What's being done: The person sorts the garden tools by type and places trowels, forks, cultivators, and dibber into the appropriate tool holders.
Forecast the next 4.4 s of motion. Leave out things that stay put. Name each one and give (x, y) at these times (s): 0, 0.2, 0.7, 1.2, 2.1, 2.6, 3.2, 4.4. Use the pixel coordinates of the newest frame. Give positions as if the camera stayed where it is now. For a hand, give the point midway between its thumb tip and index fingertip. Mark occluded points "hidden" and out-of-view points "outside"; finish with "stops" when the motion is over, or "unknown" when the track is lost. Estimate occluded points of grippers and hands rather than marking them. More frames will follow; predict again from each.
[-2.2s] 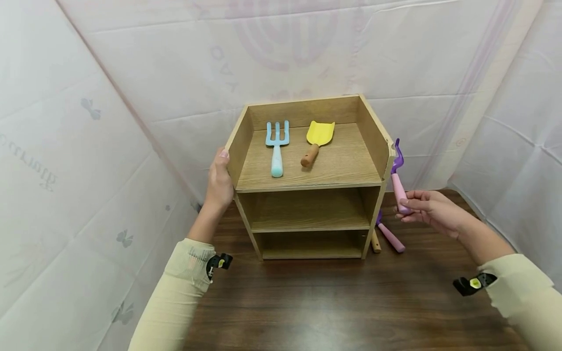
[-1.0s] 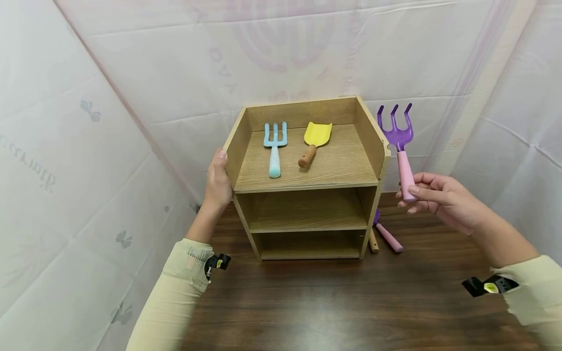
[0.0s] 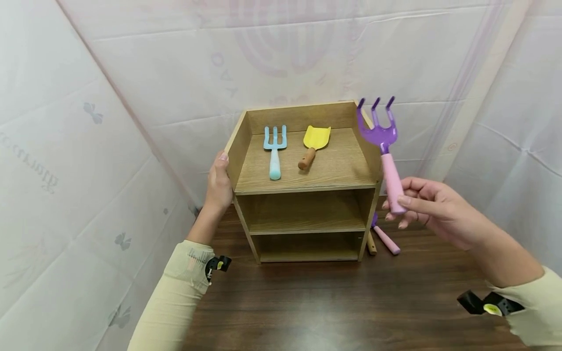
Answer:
purple three-prong cultivator with pink handle: (386, 155) (364, 166) (353, 165) (350, 163) (344, 166) (349, 166) (347, 167) (344, 158)
right hand: (389, 199) (371, 207) (356, 198) (351, 191) (348, 190) (350, 188) (350, 189) (342, 175)

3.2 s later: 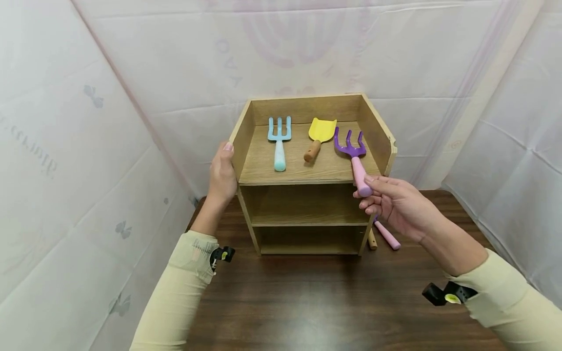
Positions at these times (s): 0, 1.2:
right hand: (358, 183) (350, 169)

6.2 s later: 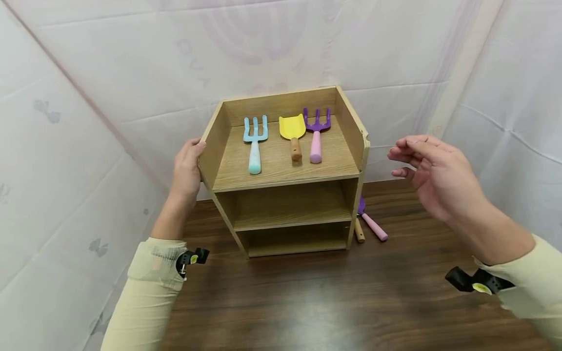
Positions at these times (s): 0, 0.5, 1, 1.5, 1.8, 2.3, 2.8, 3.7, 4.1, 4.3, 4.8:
right hand: (395, 144) (390, 160) (388, 171) (382, 186) (376, 196) (377, 209) (379, 221) (374, 230) stops

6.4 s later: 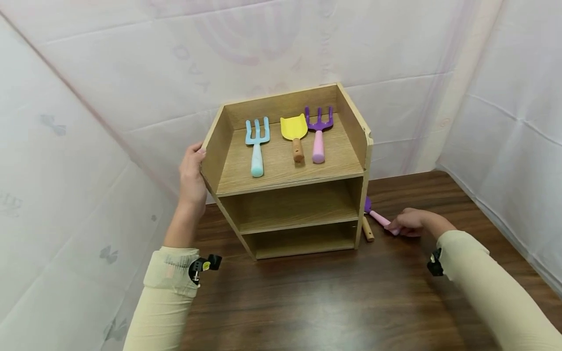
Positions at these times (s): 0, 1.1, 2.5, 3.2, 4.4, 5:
purple trowel with pink handle: (372, 214) (382, 208) (395, 174) (392, 145) (356, 166) (355, 163)
right hand: (384, 231) (395, 219) (417, 190) (415, 169) (386, 185) (382, 182)

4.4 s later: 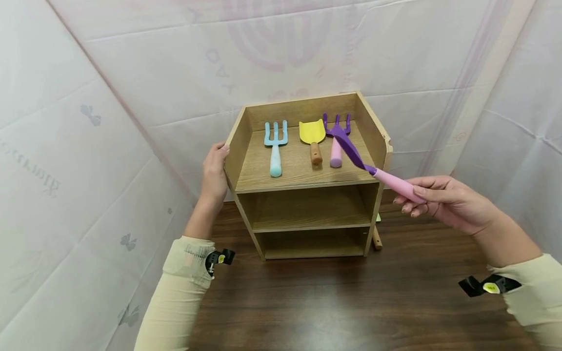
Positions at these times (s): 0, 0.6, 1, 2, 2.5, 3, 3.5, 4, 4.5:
purple trowel with pink handle: (374, 172) (373, 169) (372, 171) (377, 167) (374, 170) (374, 177) (372, 189) (375, 186) (366, 205)
right hand: (403, 191) (399, 188) (400, 189) (406, 188) (403, 189) (402, 195) (403, 196) (406, 193) (400, 204)

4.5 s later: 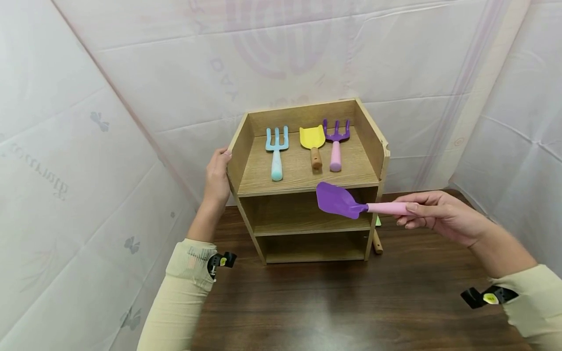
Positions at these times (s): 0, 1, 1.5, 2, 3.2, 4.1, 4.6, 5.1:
purple trowel with pink handle: (365, 208) (329, 223) (320, 220) (316, 217) (302, 216) (298, 214) (293, 212) (291, 211)
right hand: (398, 207) (357, 223) (342, 222) (332, 220) (303, 239) (295, 239) (287, 239) (285, 240)

